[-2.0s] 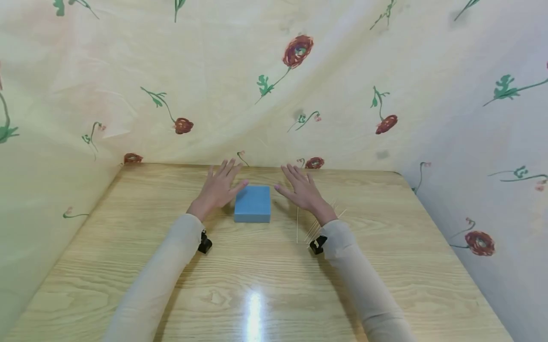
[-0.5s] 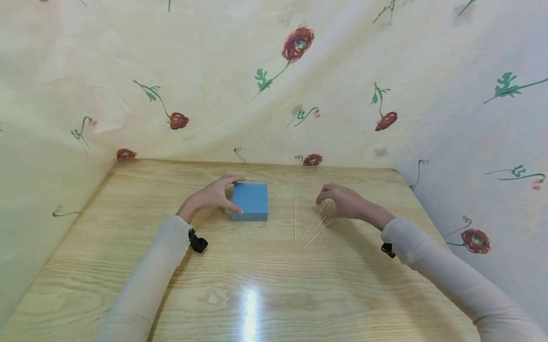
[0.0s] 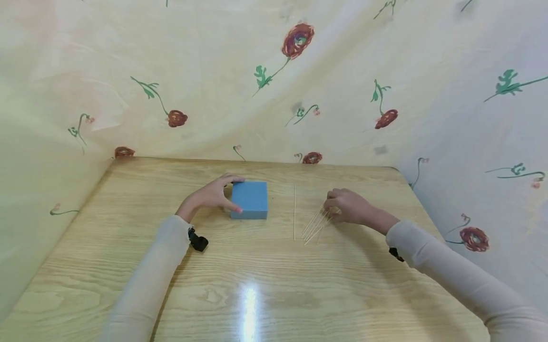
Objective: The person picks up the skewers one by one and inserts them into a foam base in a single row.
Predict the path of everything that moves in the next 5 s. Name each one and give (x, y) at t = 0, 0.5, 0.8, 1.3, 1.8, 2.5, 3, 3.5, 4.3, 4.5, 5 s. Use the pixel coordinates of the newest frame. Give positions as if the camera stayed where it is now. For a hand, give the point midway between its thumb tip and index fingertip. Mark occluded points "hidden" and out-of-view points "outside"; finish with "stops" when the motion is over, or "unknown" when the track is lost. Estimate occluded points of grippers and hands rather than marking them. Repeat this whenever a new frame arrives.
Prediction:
thin wooden skewer: (323, 223) (323, 221) (322, 221) (315, 221) (313, 204) (306, 172) (293, 158) (281, 150) (250, 152) stops
right hand: (338, 215) (337, 216) (336, 215) (336, 214) (332, 204) (316, 180) (299, 170) (284, 165) (256, 163) stops

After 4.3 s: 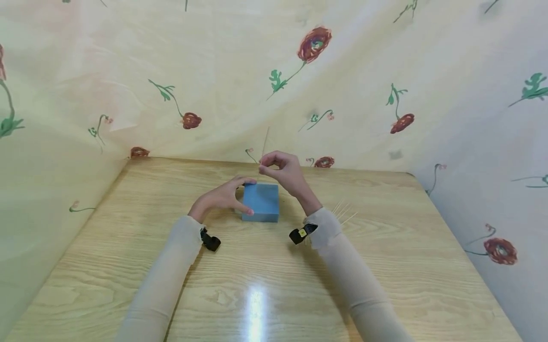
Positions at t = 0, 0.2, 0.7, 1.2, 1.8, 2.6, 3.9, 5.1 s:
thin wooden skewer: (263, 155) (261, 155) (263, 155) (257, 160) stops

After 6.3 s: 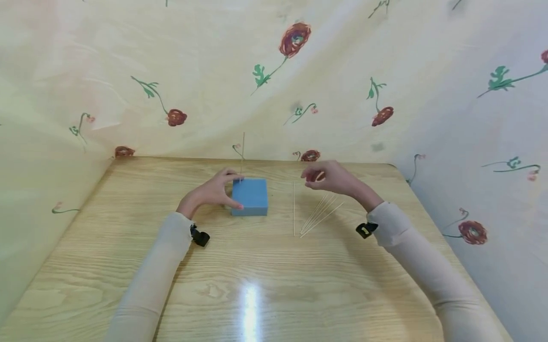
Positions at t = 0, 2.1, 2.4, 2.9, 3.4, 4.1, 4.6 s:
thin wooden skewer: (323, 219) (321, 221) (320, 221) (317, 219) (312, 213) (306, 191) (300, 176)
right hand: (313, 182) (336, 220) (335, 220) (335, 220) (333, 213) (323, 195) (316, 185)

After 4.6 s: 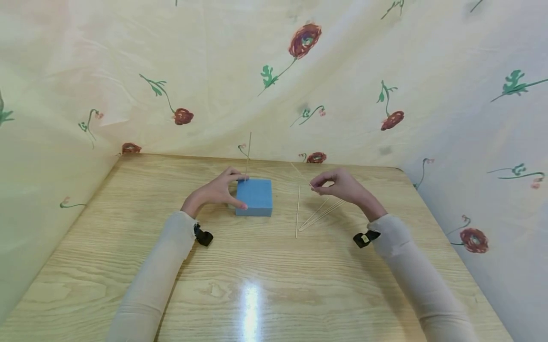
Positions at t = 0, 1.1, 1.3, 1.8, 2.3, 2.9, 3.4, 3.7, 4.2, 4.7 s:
thin wooden skewer: (306, 180) (291, 165) (288, 162) (278, 151) (267, 145) (262, 146) (257, 152) (255, 154) stops
right hand: (321, 189) (303, 174) (298, 172) (285, 163) (274, 158) (268, 159) (263, 161) (262, 162) stops

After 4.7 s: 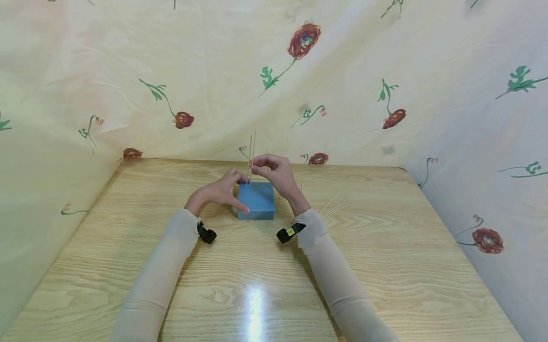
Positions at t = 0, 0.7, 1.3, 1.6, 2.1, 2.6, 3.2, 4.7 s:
right hand: (261, 166) (261, 166) (261, 167) (261, 168) (260, 168) (262, 168) (261, 167) (304, 177)

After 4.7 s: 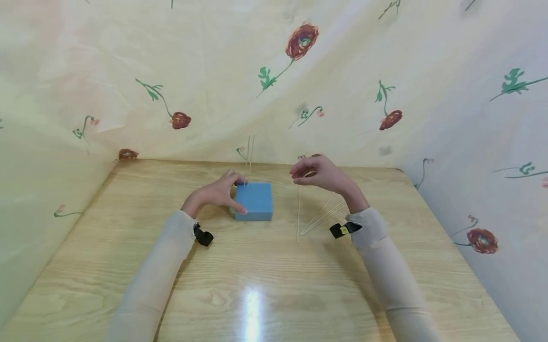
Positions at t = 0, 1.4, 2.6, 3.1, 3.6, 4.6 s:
thin wooden skewer: (298, 215) (298, 213) (300, 216) (296, 214) (295, 211) (298, 187)
right hand: (301, 178) (305, 211) (316, 214) (318, 215) (317, 211) (317, 194)

